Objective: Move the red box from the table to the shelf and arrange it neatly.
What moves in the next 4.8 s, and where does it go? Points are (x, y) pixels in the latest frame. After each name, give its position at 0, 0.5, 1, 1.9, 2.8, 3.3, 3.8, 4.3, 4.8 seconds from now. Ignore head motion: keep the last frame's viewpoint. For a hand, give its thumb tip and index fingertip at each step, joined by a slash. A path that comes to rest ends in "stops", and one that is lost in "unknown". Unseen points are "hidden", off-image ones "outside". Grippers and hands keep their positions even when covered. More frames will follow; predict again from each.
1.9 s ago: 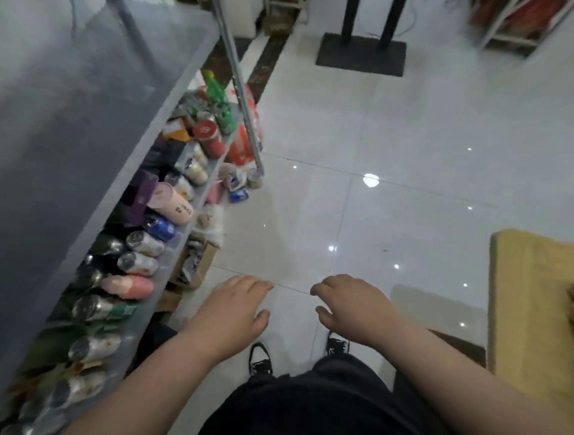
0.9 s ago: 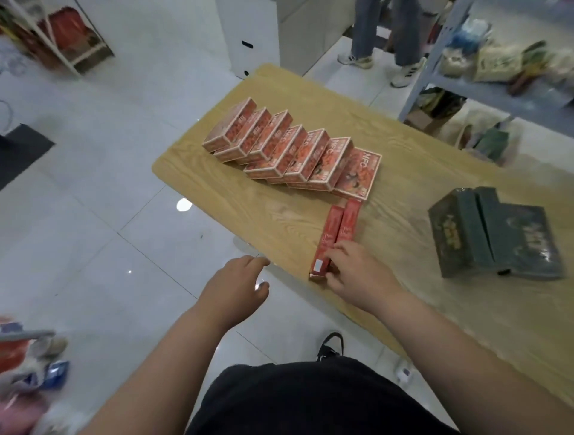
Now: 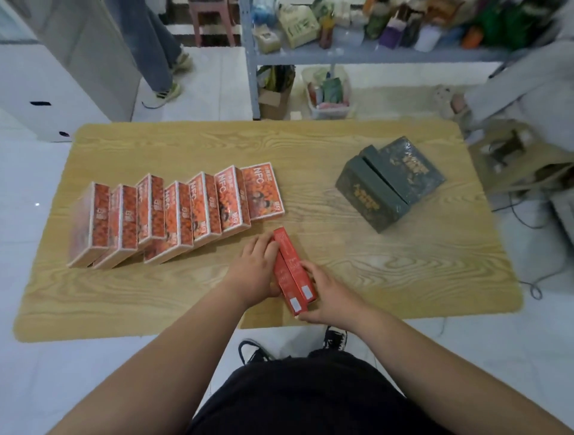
red box with deer picture: (286, 282) (297, 280) (255, 316) outside hidden hidden hidden hidden hidden
red box with deer picture: (295, 264) (326, 260) (320, 266) outside hidden hidden hidden hidden hidden
left hand: (286, 291)/(277, 239) (279, 286)/(271, 264) (219, 325)/(219, 316) outside unknown
right hand: (295, 319)/(299, 260) (342, 290)/(342, 272) (335, 249)/(335, 241) outside unknown

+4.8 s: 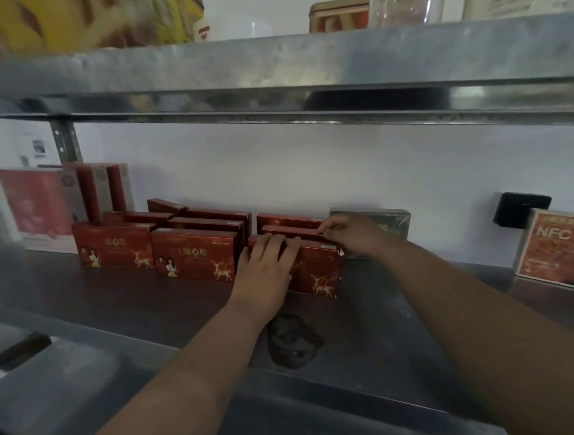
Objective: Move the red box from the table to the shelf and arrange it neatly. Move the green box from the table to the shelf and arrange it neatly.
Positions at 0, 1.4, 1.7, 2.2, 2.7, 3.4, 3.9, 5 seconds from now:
red box with deer picture: (302, 267) (282, 262) stops
red box with deer picture: (300, 233) (285, 229) stops
left hand: (287, 277)/(293, 237) (296, 316)/(289, 298) (331, 420)/(333, 346) outside unknown
right hand: (322, 229)/(317, 231) (352, 328)/(353, 303) outside/(383, 387) outside unknown

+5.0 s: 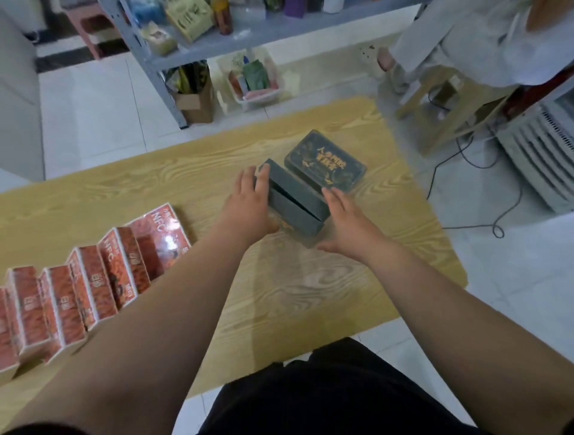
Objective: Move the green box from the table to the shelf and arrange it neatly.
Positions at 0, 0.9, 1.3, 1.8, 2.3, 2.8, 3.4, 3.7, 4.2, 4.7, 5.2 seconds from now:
green box with gold lettering: (289, 212) (284, 297) outside outside outside hidden hidden hidden hidden hidden hidden
green box with gold lettering: (299, 190) (288, 246) (232, 334) outside outside hidden hidden hidden hidden hidden hidden
left hand: (279, 225)/(263, 165) (262, 299)/(240, 289) outside outside unknown
right hand: (315, 245)/(327, 186) (324, 248)/(322, 235) (221, 292)/(216, 296) outside outside unknown

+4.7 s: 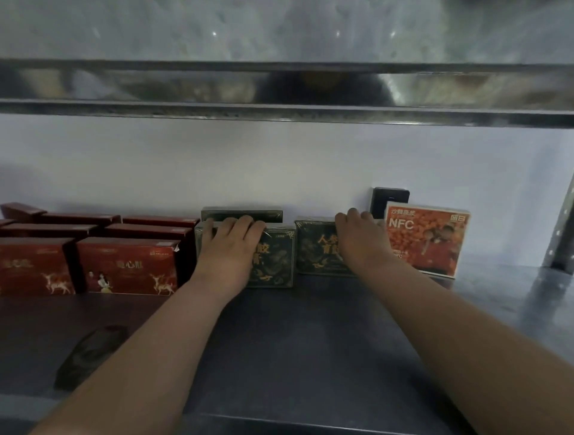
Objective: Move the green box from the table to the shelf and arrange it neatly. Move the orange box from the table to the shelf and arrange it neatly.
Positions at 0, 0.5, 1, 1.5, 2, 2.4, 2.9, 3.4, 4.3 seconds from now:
green box with gold lettering: (252, 255) (248, 253) (238, 254) (238, 254) (238, 254) hidden hidden hidden hidden
green box with gold lettering: (330, 247) (322, 239) (325, 239) (325, 239) (325, 239) hidden hidden hidden hidden
left hand: (237, 271)/(254, 229) (234, 268)/(249, 228) (273, 278)/(275, 254) (323, 363)/(323, 324) outside unknown
right hand: (348, 249)/(345, 221) (337, 239)/(335, 206) (333, 272)/(339, 244) (333, 373)/(345, 342) outside unknown

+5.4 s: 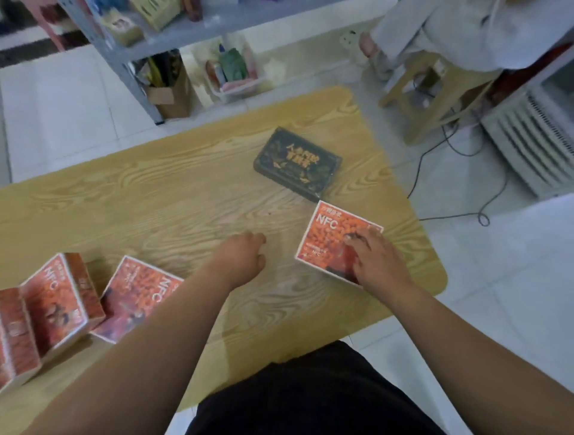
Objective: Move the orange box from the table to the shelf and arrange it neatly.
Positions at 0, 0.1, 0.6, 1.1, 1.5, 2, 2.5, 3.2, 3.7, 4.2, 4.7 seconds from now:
green box with gold lettering: (298, 162) (298, 162) (282, 200) (269, 281) (255, 347) outside outside hidden hidden hidden hidden
orange NFC box: (338, 243) (351, 240) (377, 235) (344, 256) (327, 291) outside outside hidden hidden hidden hidden
left hand: (261, 254)/(262, 239) (279, 227)/(279, 203) (295, 240)/(298, 203) (266, 293)/(235, 287) (227, 354)/(222, 351) outside outside unknown
right hand: (355, 261)/(350, 242) (357, 253)/(362, 241) (375, 255)/(400, 220) (350, 272)/(371, 226) (331, 278)/(335, 261) outside outside unknown

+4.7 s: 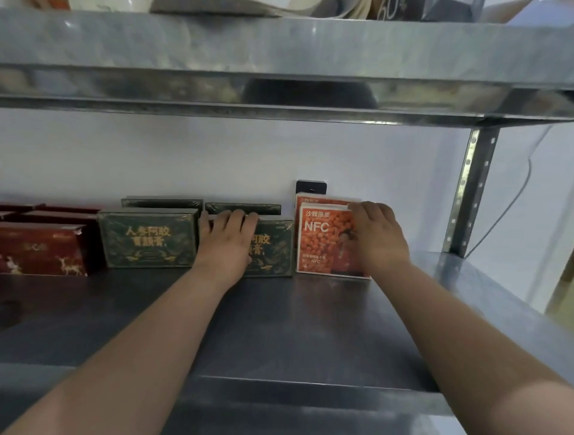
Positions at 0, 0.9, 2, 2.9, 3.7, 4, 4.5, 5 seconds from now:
left hand: (244, 264)/(248, 218) (264, 266)/(263, 257) unknown
right hand: (352, 234)/(354, 209) (337, 275)/(336, 255) unknown

